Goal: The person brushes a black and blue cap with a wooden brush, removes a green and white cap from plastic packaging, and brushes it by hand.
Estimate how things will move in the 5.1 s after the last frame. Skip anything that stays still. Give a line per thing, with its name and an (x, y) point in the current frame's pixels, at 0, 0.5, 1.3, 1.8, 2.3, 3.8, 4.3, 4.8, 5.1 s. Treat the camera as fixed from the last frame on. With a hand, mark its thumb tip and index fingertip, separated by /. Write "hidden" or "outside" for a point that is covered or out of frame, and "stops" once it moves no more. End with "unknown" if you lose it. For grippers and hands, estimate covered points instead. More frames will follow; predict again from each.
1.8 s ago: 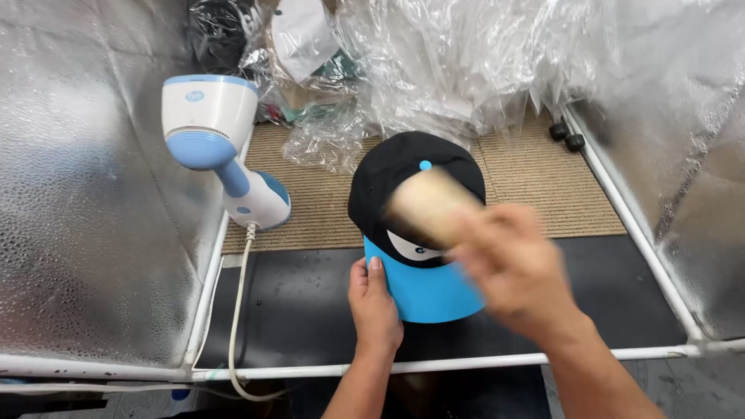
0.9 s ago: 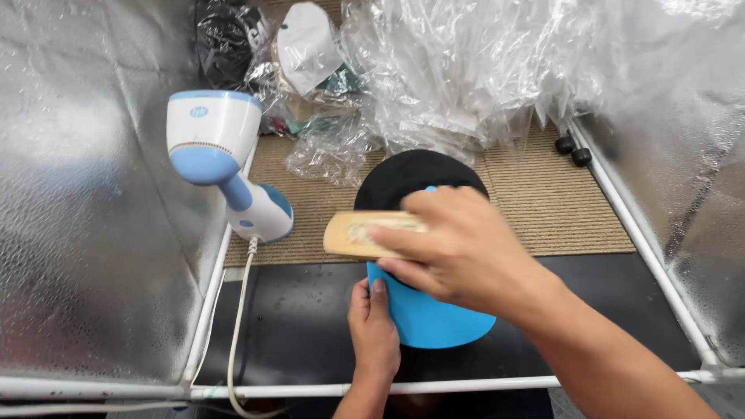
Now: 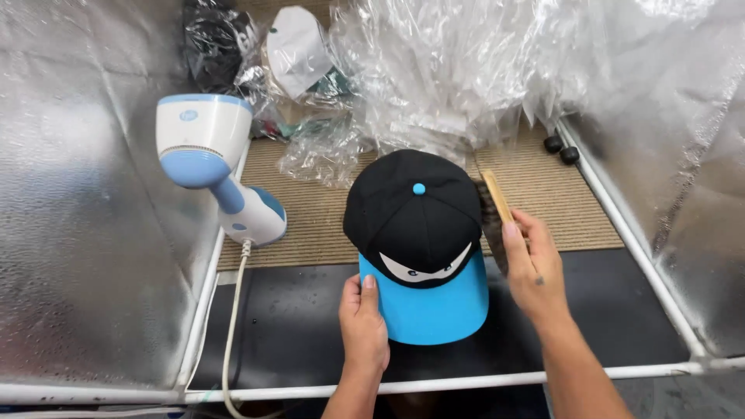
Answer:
black cap with blue brim: (417, 242) (417, 245) (416, 240) (421, 243) (418, 232) (421, 223) (427, 342) (431, 369) (446, 378)
wooden brush: (496, 212) (565, 244) stops
left hand: (365, 278)/(377, 273) (365, 278)/(360, 268) (362, 228)/(345, 233) (367, 215)/(347, 213) (372, 190)/(347, 165) (388, 250)/(342, 197) (374, 334)/(376, 336) (381, 358)/(380, 356) (434, 380)/(401, 329)
right hand: (511, 228)/(509, 211) (611, 228)/(619, 239) (465, 216)/(468, 208) (469, 207)/(470, 204) (451, 188)/(457, 157) (469, 149)/(464, 174) (450, 334)/(453, 273) (458, 345)/(465, 341) (463, 345)/(466, 336)

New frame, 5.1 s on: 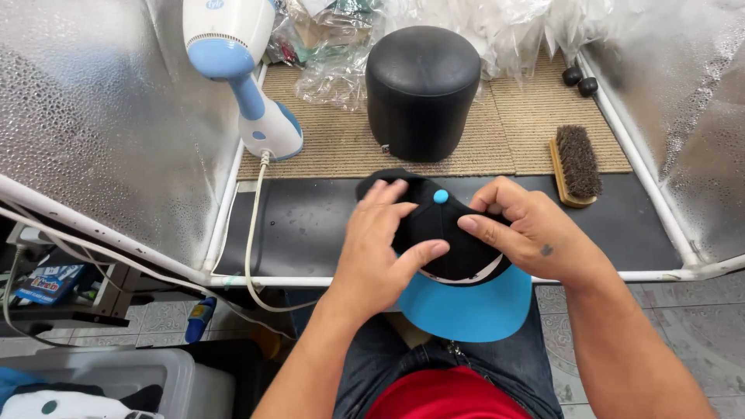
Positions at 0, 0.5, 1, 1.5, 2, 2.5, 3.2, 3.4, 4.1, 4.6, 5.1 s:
black cap with blue brim: (454, 250) (451, 254) (467, 258) (482, 244) (486, 229) (489, 231) (465, 237) (460, 245) (456, 242) (422, 225) (360, 301)
left hand: (443, 247)/(414, 208) (390, 188)/(389, 195) (402, 186)/(401, 198) (407, 214)/(405, 221) (392, 203)/(395, 210) (435, 260)/(380, 224) (412, 231)/(373, 195) (395, 213)/(386, 209) (389, 185)/(388, 191) (384, 155)/(381, 156) (269, 338)/(256, 284)
right hand: (471, 222)/(475, 218) (531, 218)/(475, 176) (514, 232)/(487, 192) (576, 208)/(525, 182) (571, 199)/(527, 173) (541, 226)/(512, 205) (539, 206)/(505, 180) (535, 208)/(502, 181) (524, 205)/(496, 188) (471, 189)/(451, 181) unknown

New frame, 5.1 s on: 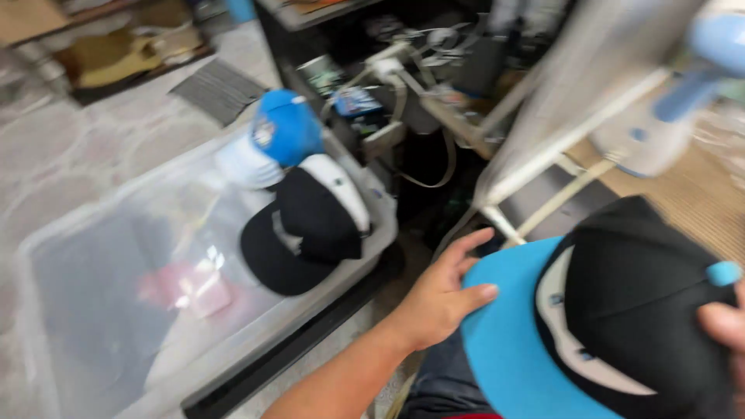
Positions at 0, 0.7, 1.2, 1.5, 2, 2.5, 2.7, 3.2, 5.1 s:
black cap with blue brim: (611, 320) (277, 269) (245, 274) (247, 271) (270, 271) hidden hidden hidden hidden
left hand: (495, 287)/(491, 236) (225, 277)/(211, 264) (231, 278)/(210, 265) (226, 281)/(210, 269) (244, 298)/(226, 291) (528, 358)/(504, 360) (675, 274)/(670, 255) outside/(694, 101) (729, 258)/(724, 228)

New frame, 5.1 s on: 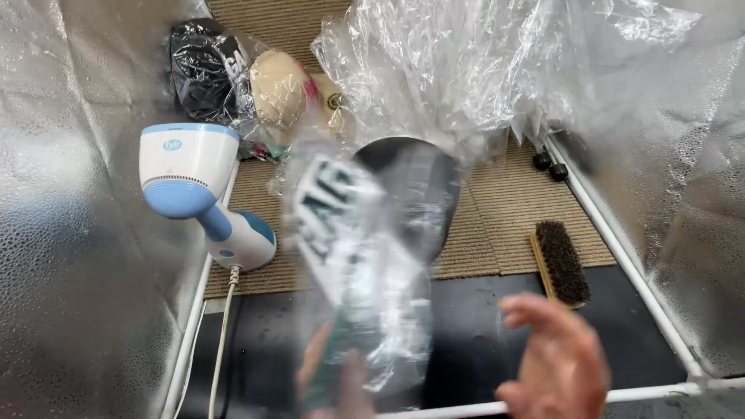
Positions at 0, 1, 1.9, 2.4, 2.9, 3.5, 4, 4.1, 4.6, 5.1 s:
white cap with green brim: (343, 256) (438, 325) (457, 334) (342, 331) (361, 339) (342, 346) (334, 347) (334, 347) (335, 344) (357, 353)
clear plastic bag: (363, 268) (437, 336) (486, 367) (443, 326) (463, 335) (425, 333) (426, 322) (426, 320) (425, 324) (452, 336)
left hand: (363, 348)/(348, 323) (377, 356)/(373, 325) (373, 302)/(370, 290) (276, 410)/(266, 414) (294, 328)/(252, 306) (282, 322)/(274, 329) (276, 324)/(264, 333) (277, 324)/(266, 333) (279, 324)/(268, 328) (301, 319)/(292, 324)
right hand: (496, 395)/(523, 314) (506, 337)/(516, 266) (584, 347)/(582, 338) (623, 331)/(634, 300) (668, 289)/(650, 264) (524, 305)/(561, 271) (584, 305)/(586, 299) (602, 307)/(603, 310) (596, 314)/(605, 310) (496, 330)/(474, 294)

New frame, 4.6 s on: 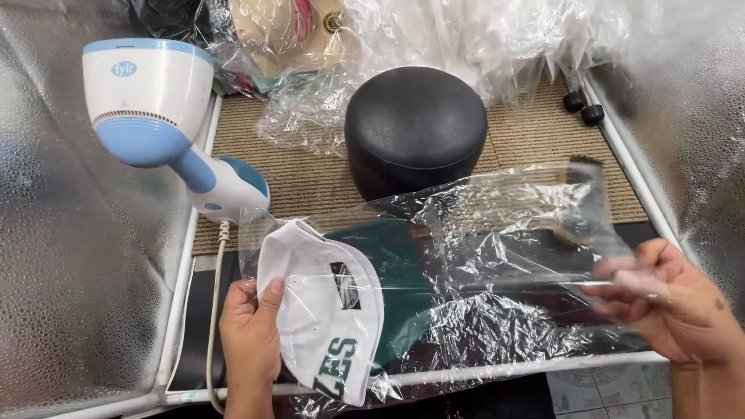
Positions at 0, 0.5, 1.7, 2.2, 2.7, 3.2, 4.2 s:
white cap with green brim: (340, 306) (364, 317) (710, 152) (464, 174) (479, 240) (450, 182) (432, 157)
clear plastic bag: (442, 291) (476, 309) (432, 272) stops
left hand: (277, 284)/(265, 288) (302, 280)/(291, 285) (298, 280)/(277, 225) (423, 232)/(413, 186) (406, 236)/(411, 205) (391, 209)/(391, 171) (366, 71)/(362, 65)
right hand: (632, 280)/(641, 276) (519, 296)/(492, 254) (714, 339)/outside (435, 347)/(434, 320) (496, 240)/(474, 244) (481, 94)/(459, 106) (414, 49)/(413, 56)

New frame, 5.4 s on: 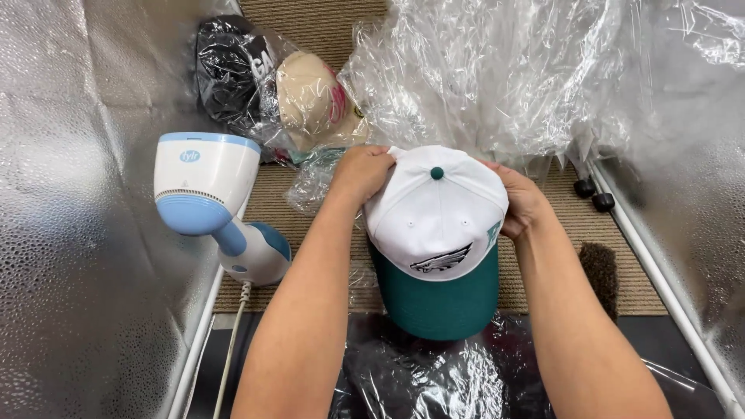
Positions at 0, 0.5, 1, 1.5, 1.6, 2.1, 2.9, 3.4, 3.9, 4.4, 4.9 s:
clear plastic bag: (431, 367) (431, 367) (431, 367) (431, 367) (431, 367) (431, 367) (431, 367) outside outside outside outside
left hand: (393, 156)/(391, 151) (376, 149)/(375, 148) (359, 186)/(363, 191) (363, 200)/(364, 203) (362, 203)/(362, 209) (354, 206)/(349, 211) (391, 275)/(375, 263) (360, 363)/(334, 341) outside (385, 387)/(314, 380) outside/(395, 403)
right hand: (475, 167)/(467, 163) (485, 178)/(475, 180) (477, 168)/(457, 165) (478, 168)/(458, 168) (475, 166)/(453, 169) (472, 158)/(458, 172) (495, 213)/(489, 225) (496, 303)/(491, 317) (589, 398)/(582, 399) (612, 380)/(581, 372) (624, 376)/(620, 340)

